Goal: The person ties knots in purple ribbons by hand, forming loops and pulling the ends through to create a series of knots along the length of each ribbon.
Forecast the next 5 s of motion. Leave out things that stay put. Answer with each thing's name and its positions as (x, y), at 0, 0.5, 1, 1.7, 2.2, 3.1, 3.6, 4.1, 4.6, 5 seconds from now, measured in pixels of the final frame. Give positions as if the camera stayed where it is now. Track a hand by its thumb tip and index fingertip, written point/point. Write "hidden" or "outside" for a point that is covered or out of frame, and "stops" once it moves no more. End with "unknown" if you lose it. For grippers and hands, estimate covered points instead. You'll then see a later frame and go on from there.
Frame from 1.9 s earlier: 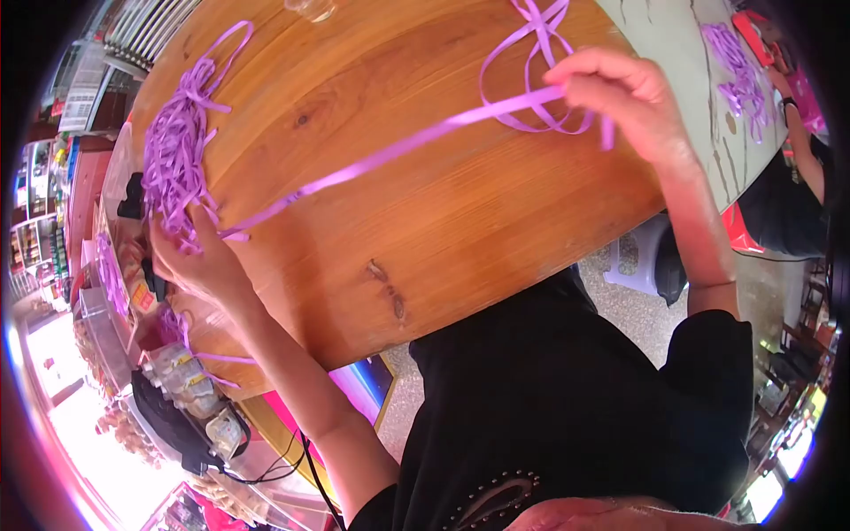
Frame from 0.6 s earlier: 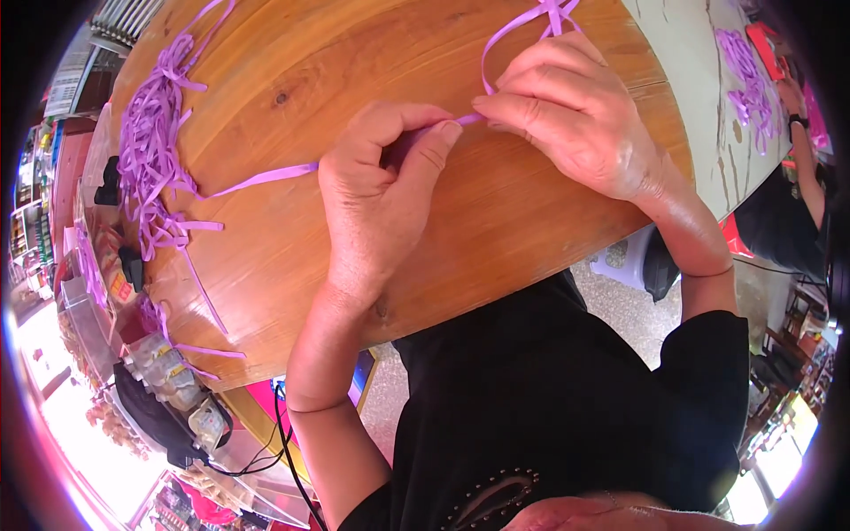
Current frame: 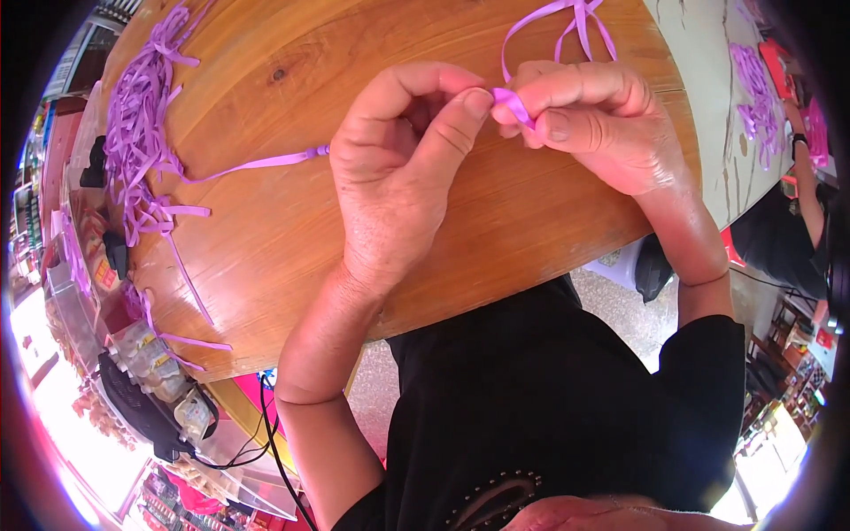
purple ribbon with plastic clasp ends: (405, 126) (421, 129) (438, 126) (429, 131) (395, 130) (409, 115) (440, 124) (439, 119) (442, 115) (453, 123)
left hand: (478, 106)/(474, 84) (479, 111)/(478, 101) (492, 108)/(483, 89) (482, 117)/(484, 99) (456, 104)/(450, 90) (447, 88)/(444, 80) (441, 93)/(447, 81) (433, 98)/(441, 79) (439, 102)/(458, 79) (447, 109)/(466, 94)
right hand: (535, 129)/(505, 114) (528, 97)/(496, 57) (525, 106)/(516, 74) (523, 121)/(500, 90) (504, 70)/(486, 66) (490, 95)/(490, 79) (486, 62)/(466, 66) (500, 93)/(494, 69) (510, 83)/(501, 54) (511, 102)/(507, 82)

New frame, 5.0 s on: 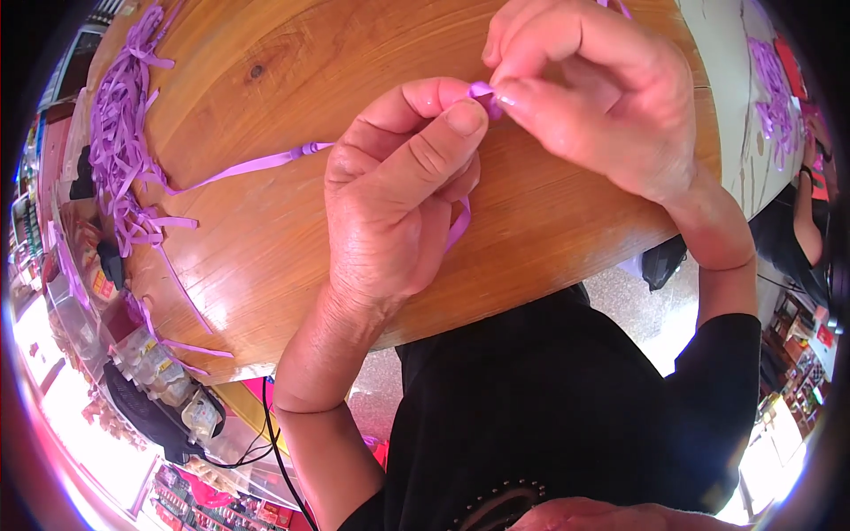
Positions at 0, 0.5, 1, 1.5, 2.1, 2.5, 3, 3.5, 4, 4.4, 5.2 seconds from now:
purple ribbon with plastic clasp ends: (458, 133) (448, 136) (402, 126) (402, 105) (367, 109) (404, 122) (418, 129) (416, 130) (453, 202) (430, 136) (416, 123)
left hand: (451, 112)/(474, 94) (450, 105)/(470, 85) (436, 98)/(428, 72) (427, 101)/(420, 76) (411, 89)/(400, 62) (466, 99)/(451, 72) (463, 106)/(466, 89) (452, 111)/(453, 87) (462, 104)/(471, 92) (484, 116)/(480, 97) (471, 110)/(464, 82)
right hand: (531, 108)/(529, 84) (519, 114)/(482, 40) (598, 8)/outside (544, 124)/(541, 129) (532, 110)/(525, 104) (507, 105)/(457, 63) (516, 97)/(498, 62) (509, 121)/(477, 69) (523, 88)/(497, 78) (524, 105)/(500, 62) (526, 96)/(528, 73)

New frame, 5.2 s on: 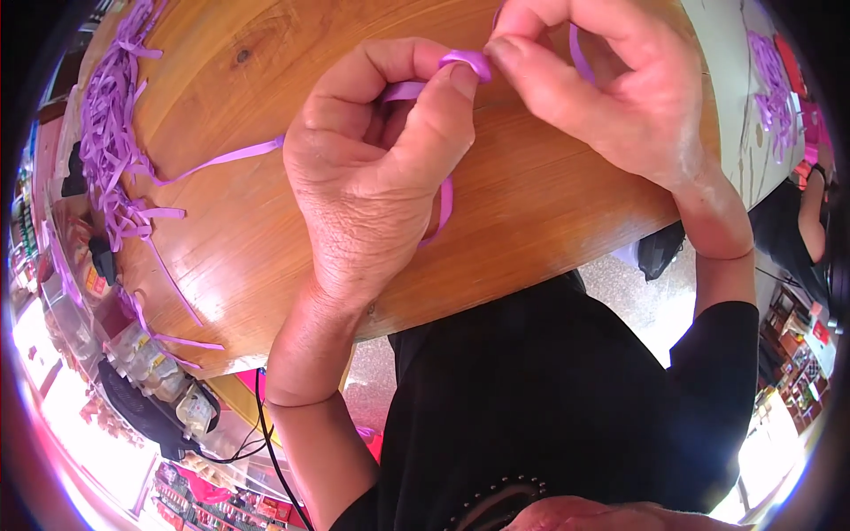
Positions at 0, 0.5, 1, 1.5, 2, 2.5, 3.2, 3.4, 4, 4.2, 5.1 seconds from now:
purple ribbon with plastic clasp ends: (405, 96) (416, 92) (459, 154) (414, 101) (384, 112) (377, 120) (351, 117) (362, 112) (315, 61) outside (348, 218)
left hand: (463, 82)/(456, 55) (462, 79)/(465, 54) (444, 68)/(468, 46) (479, 104)/(476, 63) (445, 80)/(439, 58) (443, 92)/(444, 80) (410, 80)/(402, 64) (414, 83)/(405, 67) (299, 108)/(280, 94) (198, 208)/(181, 193) (319, 247)/(303, 233)
right hand: (523, 68)/(525, 42) (513, 62)/(510, 61) (538, 70)/(528, 33) (553, 68)/(554, 45) (558, 71)/outside (554, 73)/(550, 41) (534, 96)/(511, 17) (519, 98)/(500, 39) unknown

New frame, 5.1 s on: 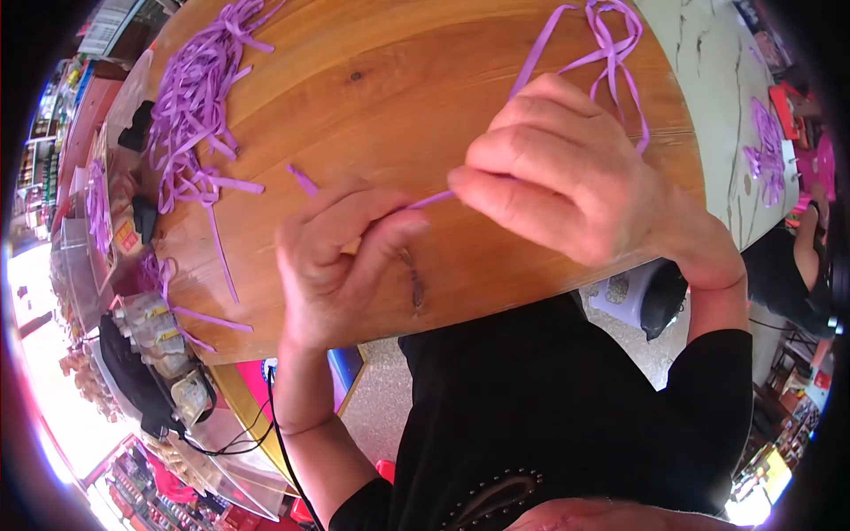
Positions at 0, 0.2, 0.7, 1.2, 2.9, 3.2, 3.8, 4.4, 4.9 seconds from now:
purple ribbon with plastic clasp ends: (445, 196) (471, 151) (459, 150) (444, 145) (485, 184) (486, 163) (479, 171) (503, 215) (502, 205)
left hand: (413, 219)/(403, 206) (320, 227)/(313, 220) (197, 258)/(203, 255) (159, 288)/(165, 273) (457, 161)/(449, 129) (491, 176)/(479, 139) (493, 170)/(485, 148) (504, 188)/(503, 157) (490, 186)/(489, 144)
right hand: (497, 200)/(481, 173) (592, 132)/(589, 116) (678, 123)/(679, 114) (706, 115)/(703, 102) (510, 150)/(485, 119) (517, 147)/(490, 107) (526, 167)/(505, 131) (524, 167)/(515, 153) (522, 152)/(516, 147)

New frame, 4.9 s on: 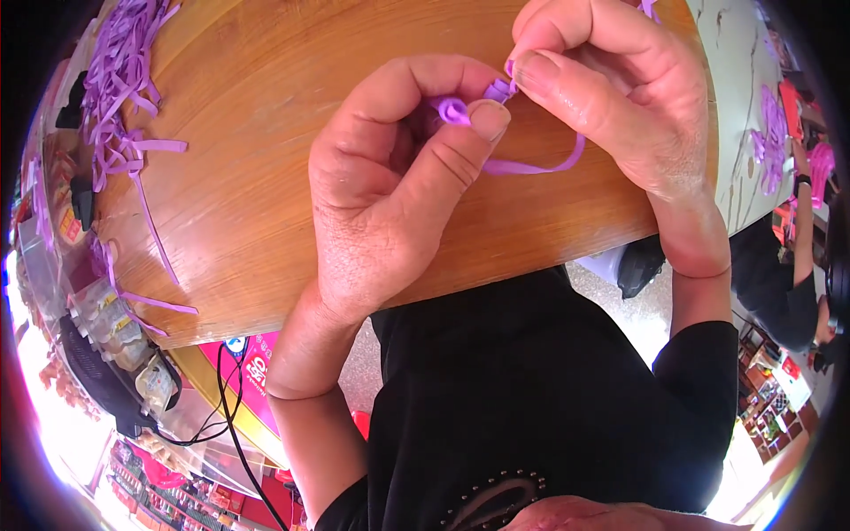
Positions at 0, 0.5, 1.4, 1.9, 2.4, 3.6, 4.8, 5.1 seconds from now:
purple ribbon with plastic clasp ends: (505, 159) (515, 163) (459, 163) (455, 164) (434, 121) (457, 118) (458, 87) (431, 52)
left hand: (486, 128)/(490, 65) (488, 139)/(494, 86) (435, 98)/(441, 41) (417, 100)/(446, 47) (366, 78)/(417, 43) (455, 119)/(423, 15) (445, 97)/(444, 65) (426, 87)/(431, 62)
right hand: (545, 82)/(534, 73) (564, 66)/(560, 52) (464, 115)/(418, 51) (459, 165)/(445, 133) (490, 123)/(471, 118) (469, 155)/(447, 87) (504, 112)/(462, 35) (527, 98)/(483, 2)

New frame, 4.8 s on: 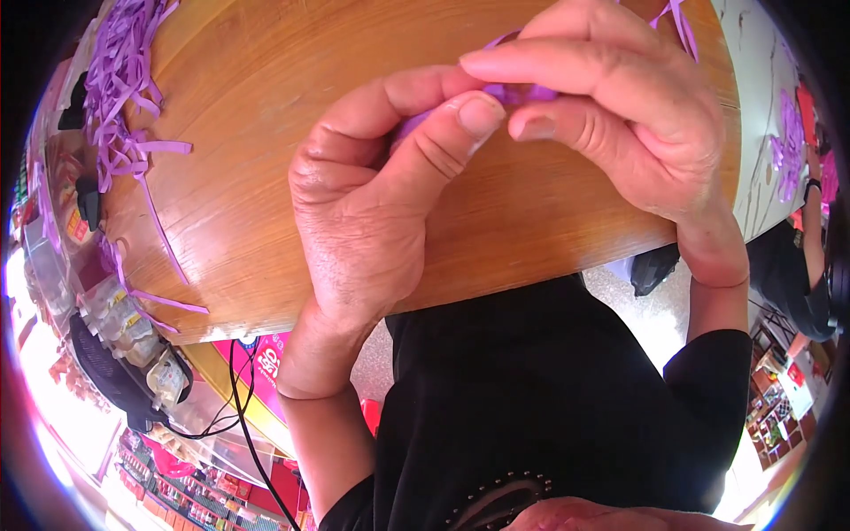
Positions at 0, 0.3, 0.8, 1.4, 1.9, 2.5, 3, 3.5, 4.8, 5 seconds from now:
purple ribbon with plastic clasp ends: (485, 96) (455, 55) (447, 60) (440, 67) (436, 39) outside outside outside (519, 90) (630, 93)
left hand: (470, 105)/(469, 69) (449, 94)/(454, 64) (470, 103)/(471, 77) (486, 111)/(486, 79) (508, 112)/(509, 81) (413, 13)/(479, 33) (518, 21)/(552, 9) (439, 35)/outside (484, 112)/(531, 32) (422, 99)/outside
right hand: (533, 125)/(491, 38) (558, 110)/(515, 1) (565, 110)/(553, 45) (551, 120)/(543, 71) (558, 89)/(529, 34) (599, 67)/(588, 27) (569, 4)/outside outside (572, 61)/(572, 42) (752, 101)/(784, 80)

